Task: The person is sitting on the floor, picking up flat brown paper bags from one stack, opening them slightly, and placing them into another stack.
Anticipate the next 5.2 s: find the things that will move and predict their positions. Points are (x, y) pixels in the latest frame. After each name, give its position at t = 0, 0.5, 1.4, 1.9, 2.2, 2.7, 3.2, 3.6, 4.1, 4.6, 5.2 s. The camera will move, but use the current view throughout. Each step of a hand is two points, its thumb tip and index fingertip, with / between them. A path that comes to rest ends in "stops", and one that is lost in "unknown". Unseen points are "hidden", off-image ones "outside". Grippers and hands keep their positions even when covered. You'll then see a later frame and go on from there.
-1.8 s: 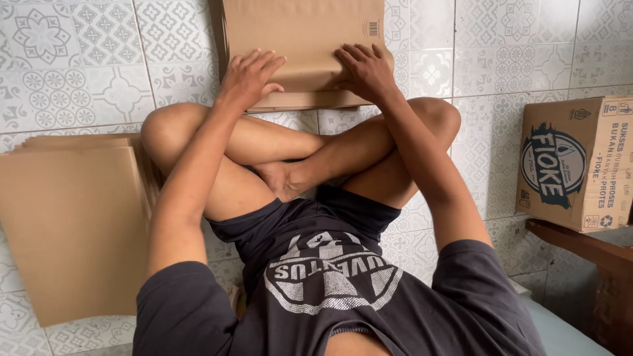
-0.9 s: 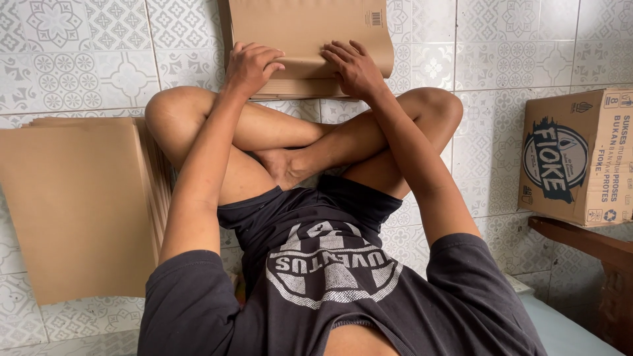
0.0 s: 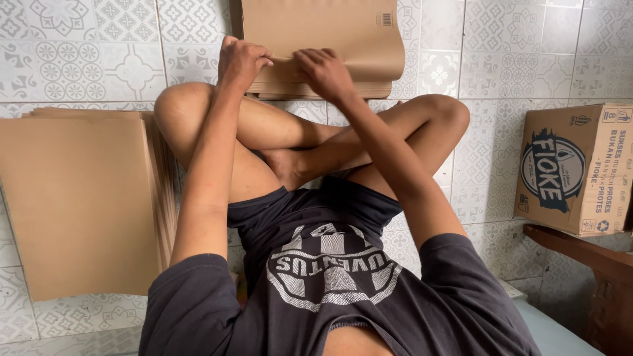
left hand: (269, 59)/(269, 55) (269, 54)/(268, 55) (264, 51)/(264, 52) (265, 51)/(265, 51) (268, 54)/(280, 49) (272, 52)/(272, 52) (271, 48)/(270, 48) (271, 49)/(276, 42) (296, 58)/(294, 40) (282, 52)/(285, 54) (283, 65)/(301, 52)
right hand: (295, 68)/(294, 50) (352, 64)/(352, 61) (360, 63)/(359, 60) (373, 65)/(373, 59) (323, 64)/(322, 52) (350, 58)/(348, 58) (385, 61)/(382, 60) (388, 53)/(384, 55) (332, 65)/(342, 46) (344, 57)/(340, 48) (345, 66)/(332, 51)

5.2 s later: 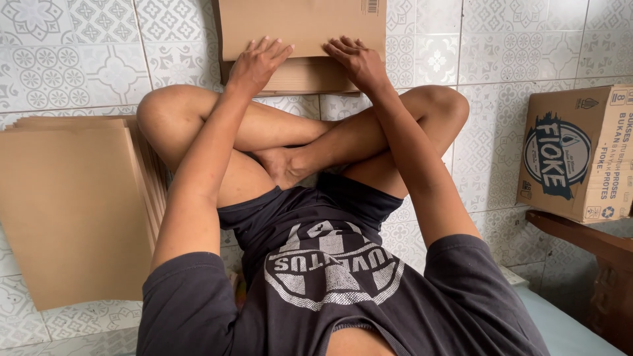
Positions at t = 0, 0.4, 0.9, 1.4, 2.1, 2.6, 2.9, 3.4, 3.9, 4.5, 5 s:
flat brown paper bag bundle: (302, 24) (303, 30) (304, 33) (303, 35) (304, 36) (308, 31) (310, 29) (310, 37) (305, 29) (297, 6) (308, 53)
left hand: (273, 58)/(290, 44) (276, 64)/(290, 52) (286, 81)/(292, 55) (291, 86)/(267, 51) (231, 60)/(223, 57) (238, 63)/(232, 56) (237, 69)/(233, 66) (237, 73)/(233, 69) (234, 62)/(229, 55) (211, 25)/(202, 15) (187, 19)/(186, 23)
right hand: (337, 57)/(323, 42) (339, 69)/(325, 44) (328, 83)/(321, 56) (325, 89)/(324, 49) (329, 93)/(324, 51) (273, 50)/(286, 16) (246, 48)/(252, 12) (328, 44)/(335, 14) (372, 23)/outside (401, 14)/(382, 17) (430, 15)/(394, 13)

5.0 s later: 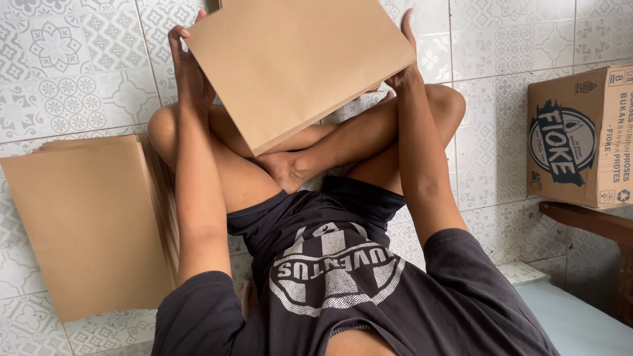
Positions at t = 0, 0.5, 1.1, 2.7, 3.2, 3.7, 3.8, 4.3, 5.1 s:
flat brown paper bag bundle: (300, 59) (290, 50) (282, 45) (108, 207) (105, 218) (69, 196) stops
flat brown paper bag bundle: hidden hidden hidden (326, 4) (326, 4) (326, 4) (326, 4) (307, 1) (302, 4)
left hand: (187, 37)/(186, 41) (168, 44)/(212, 26) (207, 43)/(188, 25) unknown
right hand: (410, 15)/(378, 18) (368, 40)/(370, 25) (349, 67)/(345, 44) (152, 258)/(176, 261) (180, 244)/(208, 241) (407, 3)/outside (413, 5)/outside (375, 24)/outside (368, 24)/outside

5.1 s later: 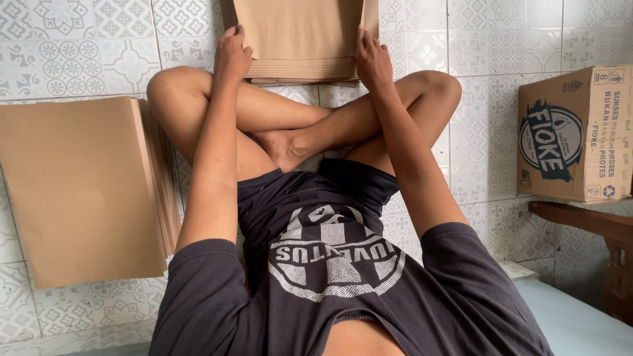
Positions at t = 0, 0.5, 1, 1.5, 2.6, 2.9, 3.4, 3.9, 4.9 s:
flat brown paper bag bundle: (302, 26) (310, 28) (318, 21) (315, 24) (304, 15) (295, 23) (290, 30) (289, 28) (299, 18)
left hand: (246, 49)/(240, 27) (254, 43)/(244, 20) (260, 55)/(247, 20) (263, 54)/(248, 20) (256, 42)/(241, 47) (239, 48)/(225, 38) (231, 47)/(222, 30) (234, 48)/(213, 18) (235, 36)/(227, 1)
right hand: (362, 48)/(363, 24) (350, 54)/(368, 21) (260, 47)/(270, 54) (259, 42)/(269, 45) (260, 54)/(261, 51) (358, 43)/(371, 25) (358, 39)/(360, 26) (346, 47)/(362, 22) (364, 46)/(376, 1)

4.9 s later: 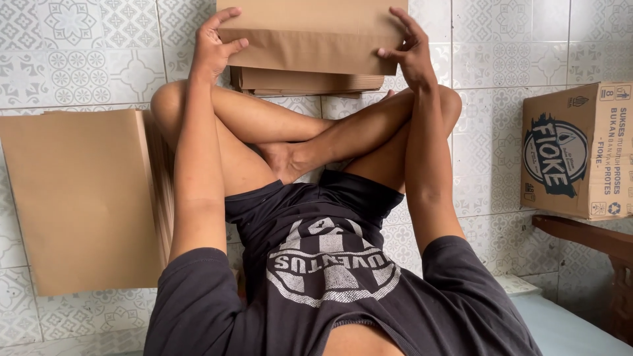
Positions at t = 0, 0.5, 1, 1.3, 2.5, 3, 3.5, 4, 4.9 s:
flat brown paper bag bundle: (311, 28) (311, 25) (300, 27) (313, 24) (313, 39) (312, 41) (312, 39) (312, 41) (314, 50)
left hand: (248, 46)/(240, 12) (242, 33)/(243, 30) (242, 38)/(244, 43) (248, 41)/(250, 42) (277, 62)/(275, 41) (291, 62)/(278, 55) (301, 64)/(283, 59) (274, 58)/(274, 65) (289, 81)/(297, 60)
right hand: (375, 54)/(388, 11) (368, 46)/(371, 35) (338, 51)/(348, 37) (268, 56)/(264, 39) (370, 52)/(366, 53) (344, 62)/(348, 55) (331, 68)/(350, 65) (347, 57)/(350, 57) (341, 79)/(332, 60)

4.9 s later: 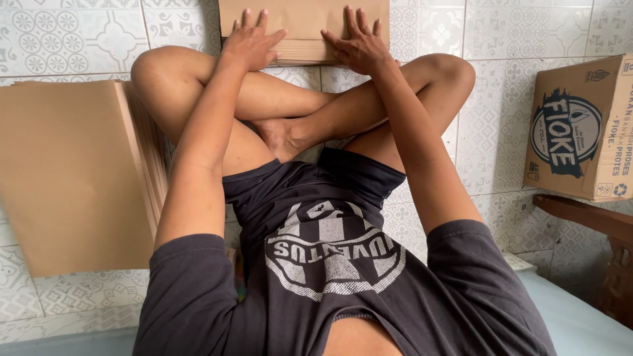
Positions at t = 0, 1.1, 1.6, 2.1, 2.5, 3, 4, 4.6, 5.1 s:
flat brown paper bag bundle: (304, 16) outside outside outside outside outside outside outside (304, 21)
left hand: (277, 51)/(285, 26) (231, 2)/(227, 4) (229, 5)/outside (205, 10)/outside (221, 0)/outside outside outside outside unknown
right hand: (334, 50)/(324, 28) (331, 33)/outside (253, 46)/outside (340, 28)/outside (352, 11)/(366, 1) outside outside/(381, 3) outside outside

